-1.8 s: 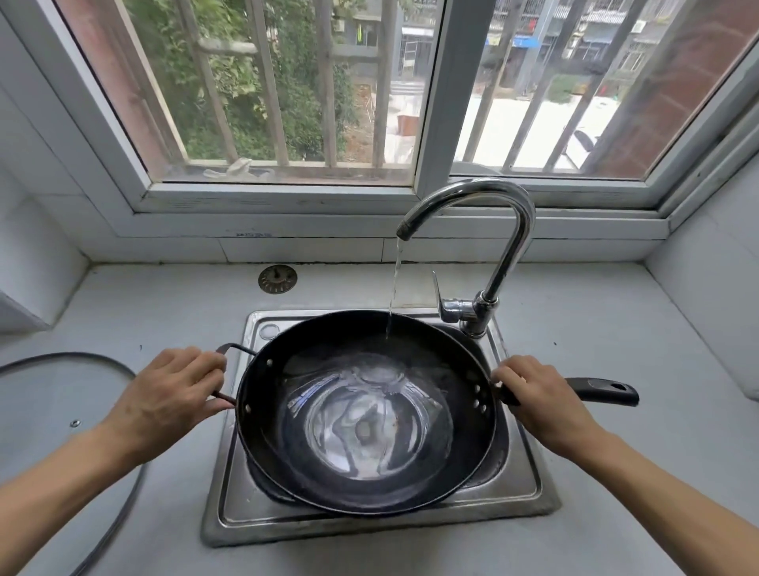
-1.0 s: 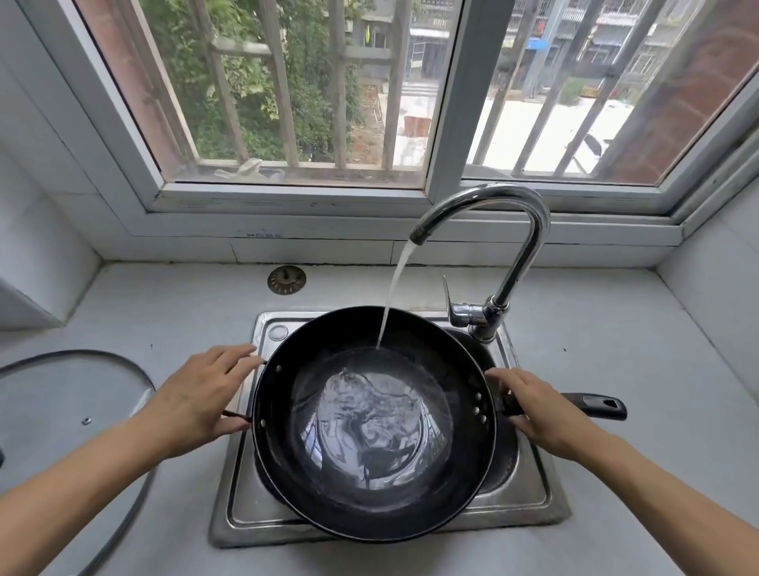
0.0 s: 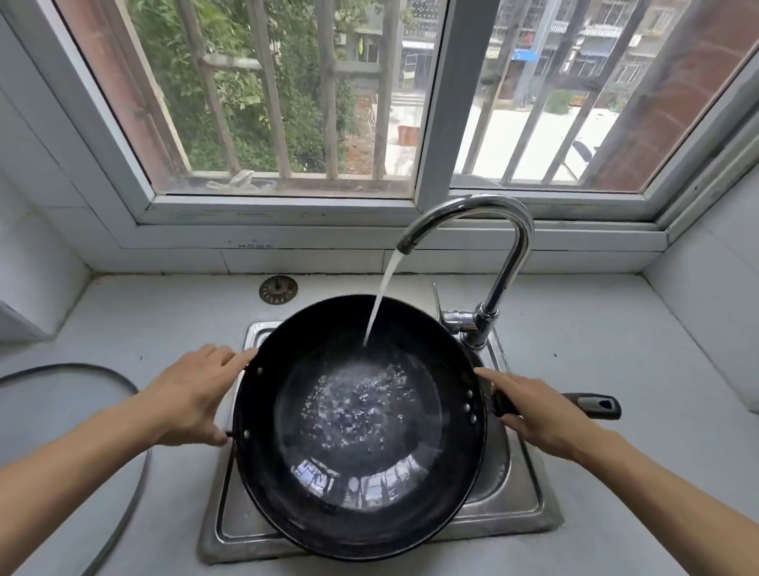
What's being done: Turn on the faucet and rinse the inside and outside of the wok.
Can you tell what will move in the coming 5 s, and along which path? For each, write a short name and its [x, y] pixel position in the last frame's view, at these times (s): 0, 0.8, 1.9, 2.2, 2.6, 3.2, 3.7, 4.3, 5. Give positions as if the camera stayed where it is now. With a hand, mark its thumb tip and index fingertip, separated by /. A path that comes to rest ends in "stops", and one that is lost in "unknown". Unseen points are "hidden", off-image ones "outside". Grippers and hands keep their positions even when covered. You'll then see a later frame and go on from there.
black wok: [359, 426] [360, 401] [363, 383] [359, 363] [351, 355] [333, 353] [356, 354] [400, 353] [427, 354]
left hand: [236, 441]/[261, 343] [244, 439]/[247, 350] [234, 401]/[246, 358] [236, 383]/[246, 342] [233, 381]/[238, 339] [219, 402]/[217, 358] [237, 382]/[242, 340] [283, 347]/[295, 308] [312, 326]/[326, 292]
right hand: [500, 413]/[474, 364] [501, 431]/[475, 368] [496, 425]/[470, 368] [493, 395]/[468, 339] [484, 371]/[454, 318] [470, 344]/[439, 295] [487, 370]/[462, 316] [524, 401]/[512, 341] [539, 425]/[539, 365]

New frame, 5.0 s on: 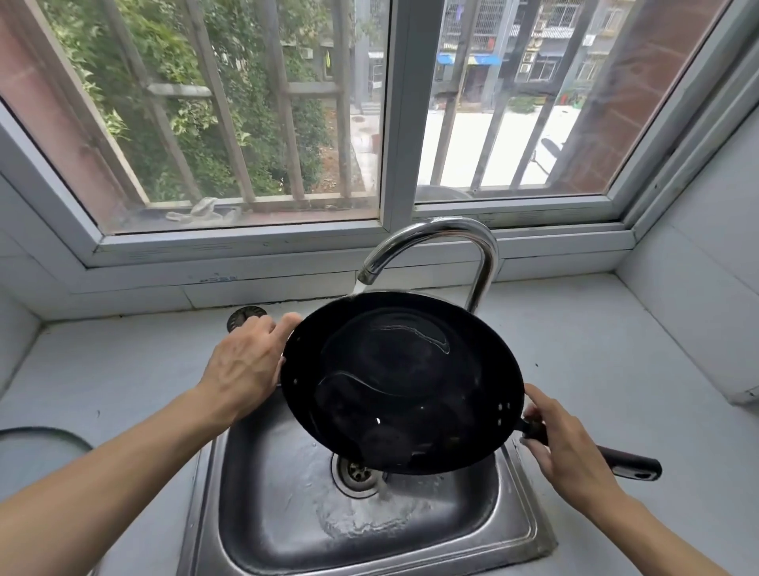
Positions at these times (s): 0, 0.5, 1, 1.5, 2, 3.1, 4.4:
black wok: [402, 382] [411, 384] [391, 383] [342, 386] [306, 390] [324, 418] [326, 460]
left hand: [279, 364]/[291, 327] [284, 362]/[300, 326] [264, 381]/[276, 337] [215, 418]/[219, 369] [184, 445]/[180, 397] [203, 408]/[200, 385] [211, 421]/[204, 401]
right hand: [524, 445]/[517, 384] [532, 452]/[525, 389] [520, 434]/[506, 371] [490, 402]/[457, 341] [459, 378]/[417, 317] [469, 393]/[451, 370] [468, 436]/[451, 416]

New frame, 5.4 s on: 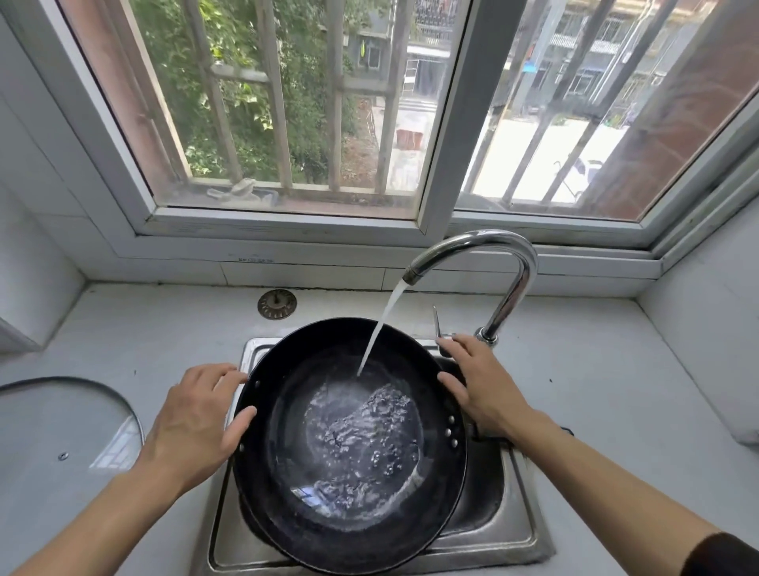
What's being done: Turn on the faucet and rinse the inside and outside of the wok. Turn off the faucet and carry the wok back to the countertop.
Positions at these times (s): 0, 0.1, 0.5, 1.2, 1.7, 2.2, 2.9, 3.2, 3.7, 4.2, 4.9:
black wok: [350, 445] [349, 443] [352, 436] [355, 444] [353, 446] [354, 443] [353, 443] [353, 431] [359, 370] [354, 376] [357, 390]
left hand: [250, 410]/[240, 390] [253, 413]/[244, 389] [249, 417]/[235, 377] [258, 428]/[251, 395] [219, 423]/[259, 358] [232, 440]/[269, 358] [232, 449]/[265, 355] [207, 468]/[233, 371] [220, 423]/[233, 338] [215, 426]/[227, 349] [197, 434]/[205, 360]
right hand: [440, 373]/[440, 338] [430, 365]/[433, 326] [421, 348]/[423, 316] [422, 340]/[441, 309] [501, 459]/[460, 395] [481, 451]/[465, 396] [488, 437]/[460, 390] [484, 425]/[460, 378] [494, 394]/[472, 349] [490, 412]/[470, 371] [513, 434]/[499, 394]

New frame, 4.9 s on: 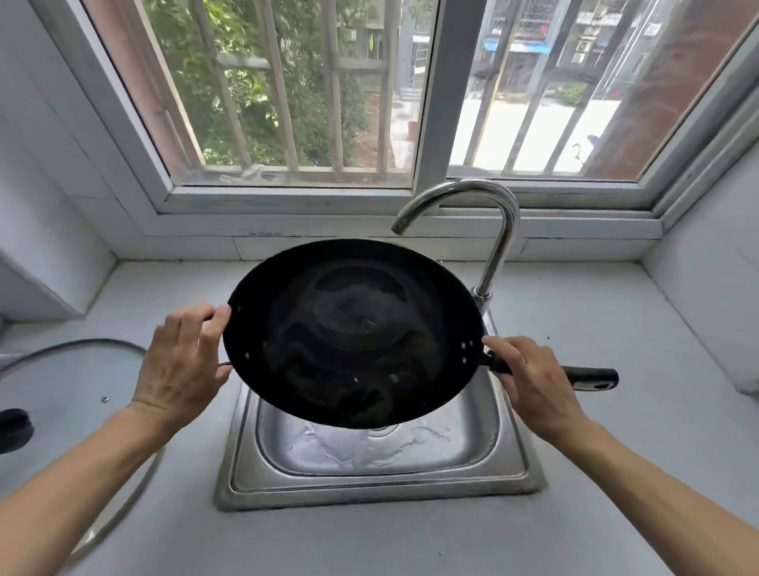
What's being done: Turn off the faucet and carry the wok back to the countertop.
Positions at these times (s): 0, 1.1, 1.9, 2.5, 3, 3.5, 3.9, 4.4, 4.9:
black wok: [355, 334] [363, 185] [358, 190] [342, 217] [513, 399] outside outside hidden hidden
left hand: [216, 375]/[219, 306] [154, 254]/[106, 132] [144, 262]/[101, 129] [135, 289]/[128, 133] [264, 384]/[335, 199] [535, 498]/[680, 357] outside unknown
right hand: [503, 375]/[485, 334] [582, 266]/[596, 210] [584, 269]/[593, 202] [593, 250]/[590, 179] outside outside unknown

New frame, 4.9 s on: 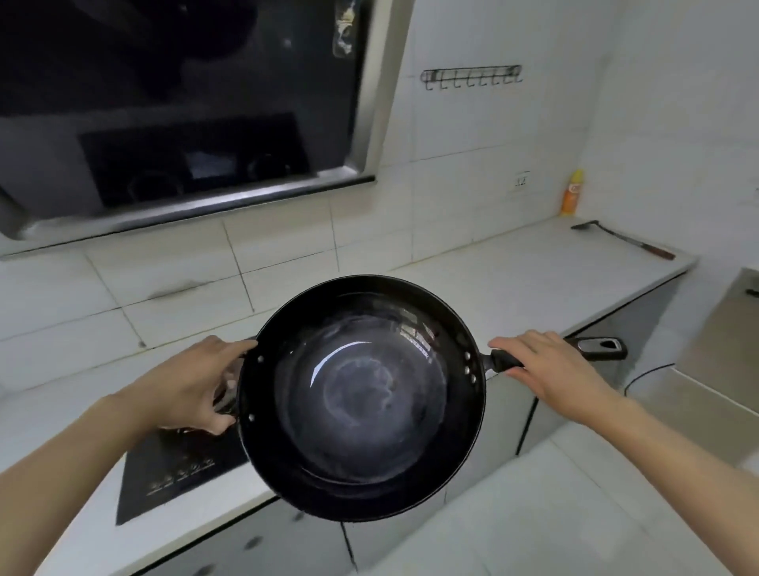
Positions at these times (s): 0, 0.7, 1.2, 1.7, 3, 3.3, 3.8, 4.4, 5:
black wok: [362, 398] [477, 291] [489, 265] [485, 259] [457, 290] [456, 291] [453, 290] [473, 266] [476, 266]
left hand: [233, 421]/[258, 342] [401, 301]/[410, 265] [428, 277]/[426, 246] [442, 282]/[424, 250] [420, 314]/[400, 294] [416, 311]/[401, 287] [442, 289]/[438, 281] [501, 295]/[491, 292] [507, 303]/[478, 291]
right hand: [509, 380]/[496, 346] [585, 292]/[576, 270] [559, 259]/[555, 244] [533, 245]/[526, 232] [496, 266]/[485, 259] [498, 272]/[491, 268] [508, 281]/[503, 277] [520, 299]/[504, 281] [507, 299]/[496, 276]

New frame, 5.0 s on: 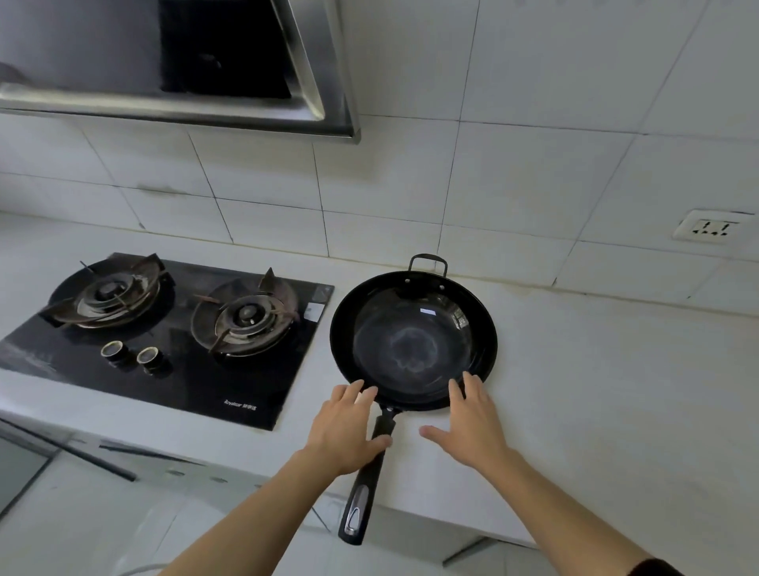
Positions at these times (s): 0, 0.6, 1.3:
black wok: [413, 341] [412, 340] [370, 330]
left hand: [391, 433]/[375, 382] [366, 439]/[370, 421] [335, 429]/[336, 409]
right hand: [419, 423]/[453, 374] [432, 404]/[465, 381] [396, 390]/[424, 361]

